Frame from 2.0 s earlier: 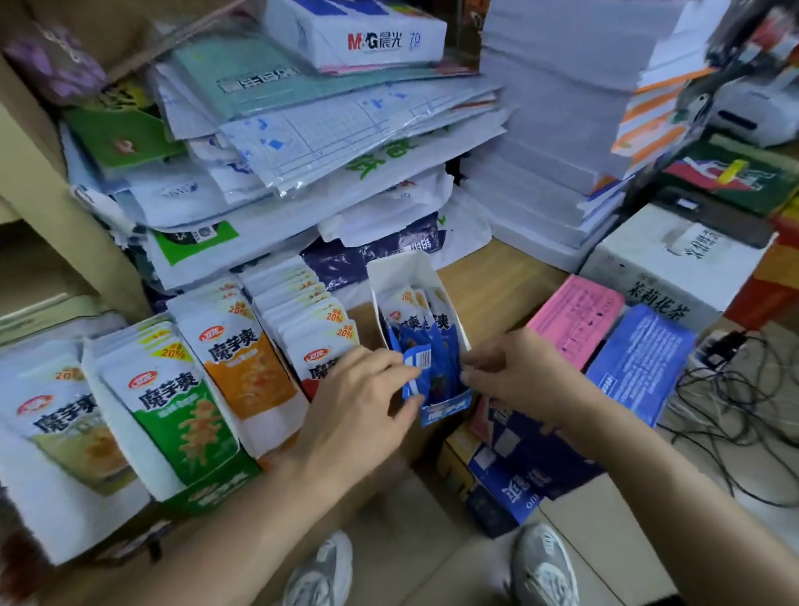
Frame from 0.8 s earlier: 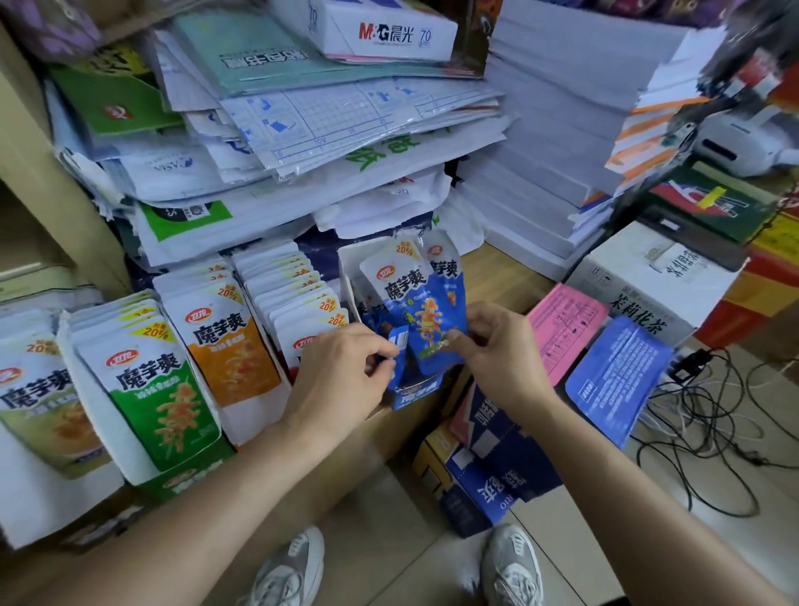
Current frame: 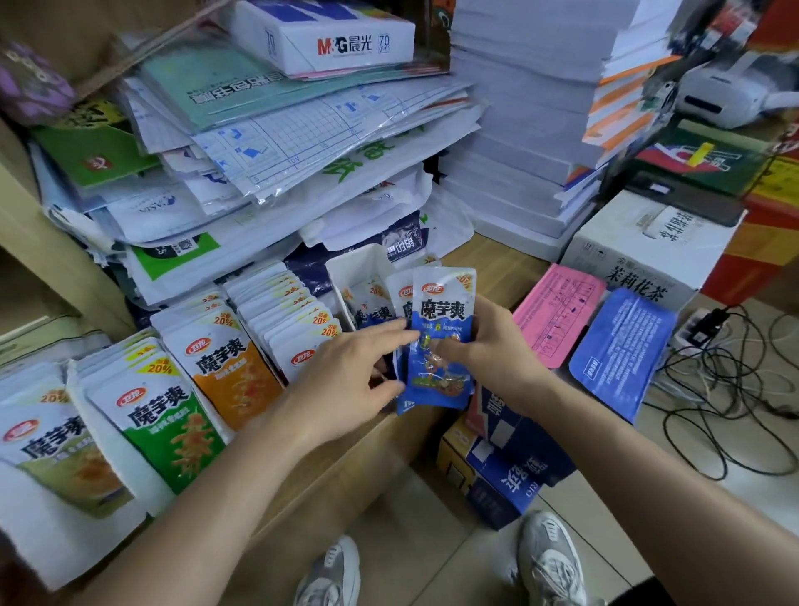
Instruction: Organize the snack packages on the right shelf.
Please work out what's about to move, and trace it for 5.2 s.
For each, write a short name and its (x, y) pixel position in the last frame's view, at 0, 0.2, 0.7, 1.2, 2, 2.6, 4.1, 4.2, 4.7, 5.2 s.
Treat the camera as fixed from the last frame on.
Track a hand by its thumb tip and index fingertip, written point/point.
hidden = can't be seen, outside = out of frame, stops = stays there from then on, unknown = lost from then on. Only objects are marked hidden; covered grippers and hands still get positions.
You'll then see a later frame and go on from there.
blue and white snack display box: (372, 312) (408, 336) (408, 336) (408, 336) (408, 336) (408, 336) (408, 336) (408, 336) (409, 331) (430, 296)
bunch of blue snack packets: (437, 335) (448, 326) (453, 329) (451, 328) (469, 324) (474, 327) (474, 299) (482, 299) (471, 341) (530, 311)
blue konjac snack packet: hidden (394, 343) (406, 326) (399, 321) (404, 332) (351, 277) (479, 318) (488, 318) (473, 357) (534, 328)
blue konjac snack packet: hidden hidden hidden hidden hidden (400, 343) (400, 343) (400, 343) (400, 343) (430, 306)
left hand: (402, 378)/(423, 323) (369, 367)/(405, 343) (381, 293)/(381, 289) (378, 284)/(388, 275) (401, 297)/(394, 299) (321, 248)/(323, 237) (392, 285)/(403, 272) (368, 270)/(374, 254) (368, 278)/(365, 224) (357, 246)/(360, 243)
right hand: (433, 345)/(433, 313) (447, 339)/(447, 309) (450, 344)/(449, 310) (440, 333)/(443, 308) (463, 328)/(462, 302) (464, 328)/(467, 306) (465, 293)/(462, 288) (472, 294)/(475, 290) (449, 336)/(467, 322) (512, 308)/(524, 292)

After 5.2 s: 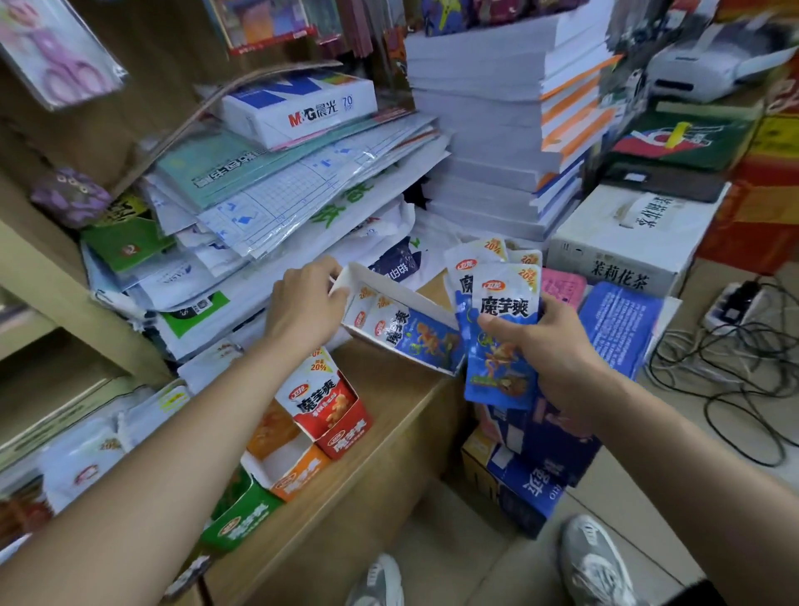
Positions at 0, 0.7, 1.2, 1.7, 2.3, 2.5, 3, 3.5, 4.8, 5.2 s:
blue and white snack display box: (399, 321) (391, 371) (386, 369) (386, 369) (386, 369) (387, 363) (409, 304) (421, 373) (413, 368) (400, 365)
bunch of blue snack packets: (494, 320) (451, 381) (454, 377) (466, 358) (464, 383) (464, 390) (556, 318) (519, 329) (491, 341) (479, 349)
blue konjac snack packet: (503, 335) (457, 400) (457, 390) (467, 369) hidden hidden hidden hidden hidden hidden
blue konjac snack packet: (406, 329) (394, 383) (391, 374) (400, 326) (445, 369) (447, 374) (543, 298) (506, 318) (474, 330) (463, 339)
blue konjac snack packet: hidden hidden hidden hidden hidden hidden hidden (424, 366) (420, 385) (413, 391)
left hand: (339, 285)/(343, 281) (391, 339)/(394, 323) (380, 328)/(371, 340) (389, 269)/(389, 268) (371, 340)/(378, 317) (375, 308)/(376, 278) (327, 286)/(335, 264) (404, 445)/(386, 418) (411, 436)/(398, 431) (425, 457)/(408, 422)
right hand: (478, 320)/(491, 302) (436, 380)/(443, 368) (439, 372)/(444, 359) (462, 332)/(454, 336) (436, 372)/(453, 356) (435, 378)/(453, 360) (535, 302)/(548, 296) (501, 327)/(510, 313) (471, 340)/(484, 318) (460, 348)/(471, 326)

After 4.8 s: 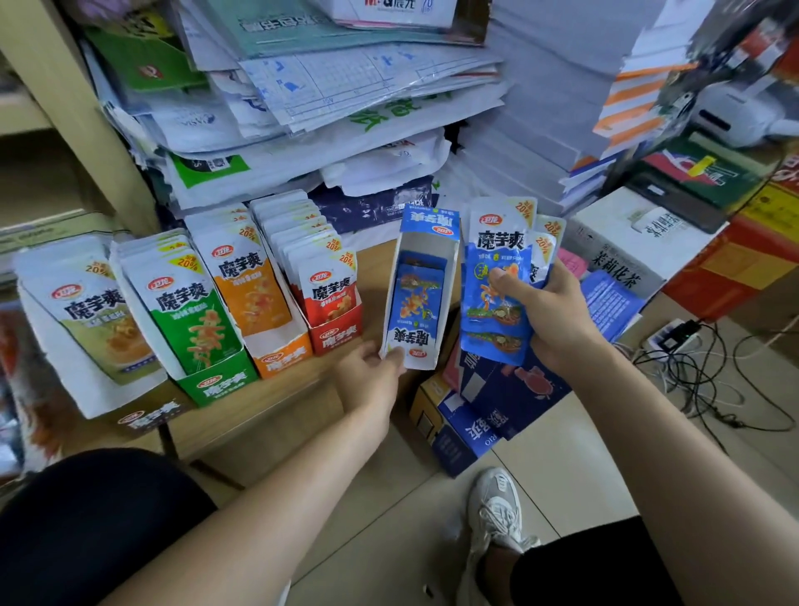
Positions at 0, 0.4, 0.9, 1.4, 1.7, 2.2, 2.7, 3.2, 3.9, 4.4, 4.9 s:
blue and white snack display box: (422, 289) (422, 276) (422, 276) (422, 276) (422, 276) (422, 276) (422, 276) (422, 276) (422, 276) (422, 274) (443, 280)
bunch of blue snack packets: (506, 282) (491, 288) (495, 303) (491, 312) (485, 337) (482, 347) (503, 331) (493, 332) (486, 330) (492, 330) (546, 317)
blue konjac snack packet: (497, 266) (483, 272) (487, 290) (482, 297) (481, 324) (482, 332) hidden hidden hidden hidden hidden
blue konjac snack packet: (416, 310) (416, 309) (412, 306) (409, 297) (422, 307) (444, 310) (490, 339) (486, 343) (478, 339) (484, 340) (535, 324)
left hand: (395, 352)/(382, 346) (409, 369)/(405, 334) (403, 354)/(406, 340) (390, 308)/(392, 312) (406, 334)/(406, 336) (411, 319)/(406, 319) (438, 354)/(454, 314) (405, 336)/(425, 297) (404, 342)/(424, 309) (409, 349)/(401, 364) (389, 330)/(388, 338)
right hand: (492, 274)/(504, 261) (477, 280)/(488, 266) (480, 298)/(494, 282) (476, 305)/(490, 291) (473, 328)/(480, 321) (476, 332)/(462, 333) (482, 326)/(496, 314) (476, 331)/(495, 309) (468, 328)/(486, 307) (475, 326)/(486, 305) (527, 309)/(540, 297)

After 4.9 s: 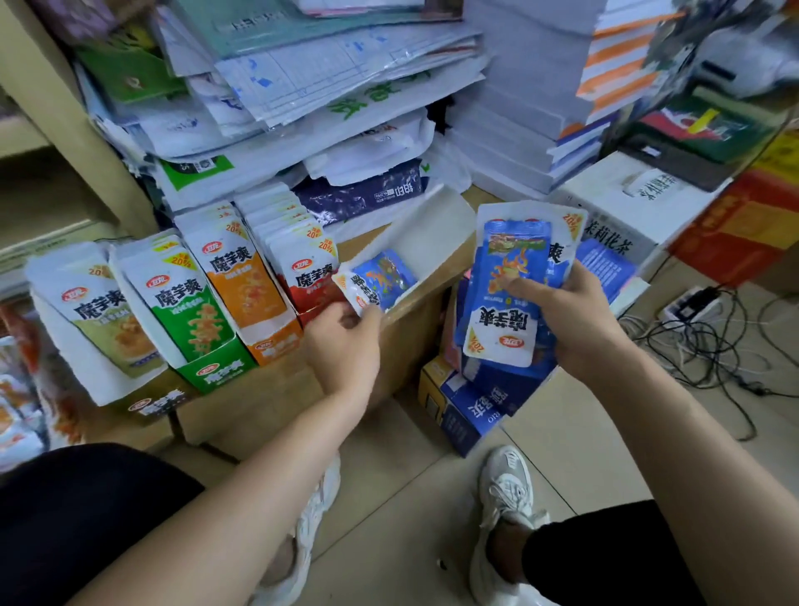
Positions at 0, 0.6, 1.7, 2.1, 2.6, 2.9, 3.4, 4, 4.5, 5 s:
blue and white snack display box: (407, 254) (392, 278) (359, 233) stops
bunch of blue snack packets: (522, 285) (482, 255) (425, 241) (437, 244) (451, 240) (451, 229) (404, 221) (378, 234) (365, 236) (361, 207)
blue konjac snack packet: (509, 292) (473, 263) (416, 220) (372, 213) (361, 207) (374, 239) (363, 219) hidden hidden hidden
pair of blue snack packets: hidden hidden (413, 279) (347, 319) (360, 451) stops
blue konjac snack packet: hidden hidden hidden hidden (352, 276) (352, 276) (352, 276) (352, 276) (363, 259) (381, 200)
left hand: (373, 309)/(373, 317) (369, 199)/(361, 212) (373, 231)/(365, 210) (336, 189)/(339, 191) (320, 154)/(325, 152) (375, 186)/(381, 185) (368, 175)/(367, 164) (374, 214)/(377, 192) (348, 193)/(356, 187) (332, 171)/(343, 161)
right hand: (502, 278)/(516, 265) (469, 251)/(478, 234) (437, 213)/(430, 220) (417, 242)/(423, 234) (434, 239)/(445, 229) (445, 233)/(449, 222) (403, 232)/(410, 204) (380, 244)/(387, 222) (416, 339)/(401, 296) (441, 229)/(437, 232)

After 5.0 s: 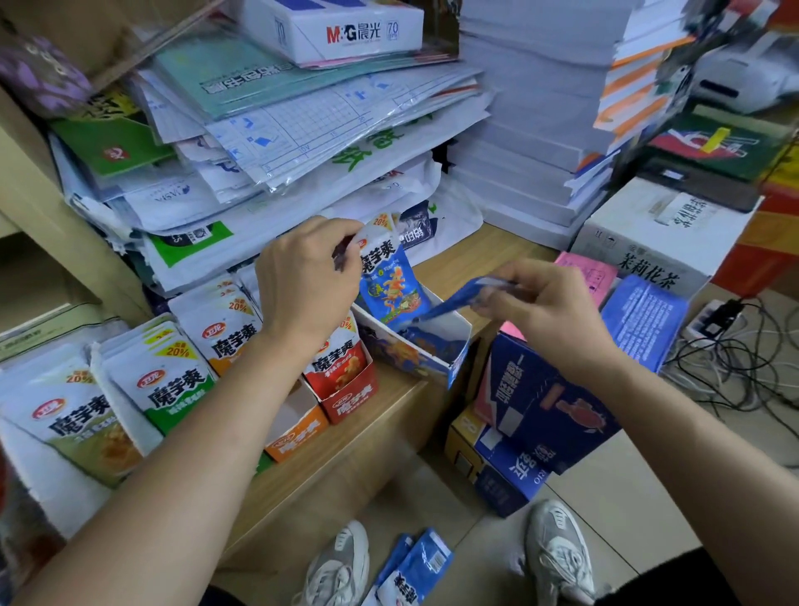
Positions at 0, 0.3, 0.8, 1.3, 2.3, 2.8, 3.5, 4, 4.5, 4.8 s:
blue and white snack display box: (409, 327) (409, 327) (409, 327) (409, 327) (409, 327) (409, 327) (384, 335) (402, 339) (412, 341) (428, 348)
bunch of blue snack packets: (386, 275) (389, 275) (374, 259) (388, 278) (385, 310) (384, 317) (382, 314) (398, 320) (402, 321) (416, 335)
blue konjac snack packet: (452, 302) (483, 257) (422, 289) (473, 284) (381, 309) hidden hidden hidden hidden hidden
blue konjac snack packet: hidden hidden hidden hidden hidden hidden (412, 380) (426, 388) (423, 389) (430, 394)
left hand: (350, 239)/(362, 226) (354, 247)/(352, 229) (350, 241)/(344, 223) (350, 245)/(345, 229) (352, 255)/(374, 248) (381, 278)/(372, 277) (361, 260)/(360, 262) (388, 262)/(392, 261) (391, 263)/(392, 259) (404, 274)/(409, 272)
right hand: (481, 293)/(477, 297) (511, 263)/(519, 269) (426, 268)/(434, 276) (485, 291)/(489, 284) (405, 325)/(420, 333) (393, 334)/(415, 336) (443, 412)/(421, 386) (453, 405)/(448, 397) (451, 409)/(431, 382) (462, 408)/(452, 421)

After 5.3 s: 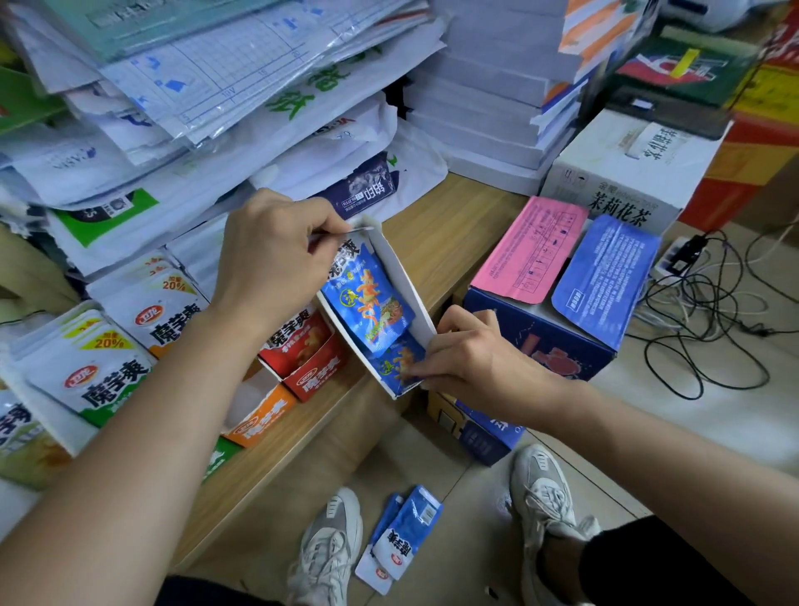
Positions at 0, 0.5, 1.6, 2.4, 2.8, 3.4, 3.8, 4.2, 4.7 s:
blue and white snack display box: (375, 312) (383, 311) (365, 290) (375, 306) (360, 306) (350, 306) (352, 305) stops
bunch of blue snack packets: (363, 294) (356, 291) (343, 265) (364, 289) (352, 290) (353, 296) (353, 297) (352, 283) (353, 288)
blue konjac snack packet: (397, 362) (429, 318) (358, 293) (367, 297) (357, 296) (359, 308) (358, 304) (354, 285) (360, 303)
left hand: (335, 229)/(340, 225) (324, 231)/(330, 231) (331, 220)/(323, 214) (340, 228)/(350, 209) (345, 263)/(346, 214) (367, 388)/(352, 375) (369, 383)/(352, 369) (375, 370)/(346, 353) (392, 369)/(362, 340)
right hand: (421, 391)/(409, 379) (449, 299)/(447, 302) (388, 338)/(367, 324) (369, 276)/(375, 247) (364, 267)/(377, 218) (363, 281)/(328, 197) (344, 266)/(348, 226) (353, 239)/(359, 229) (394, 275)/(386, 212)

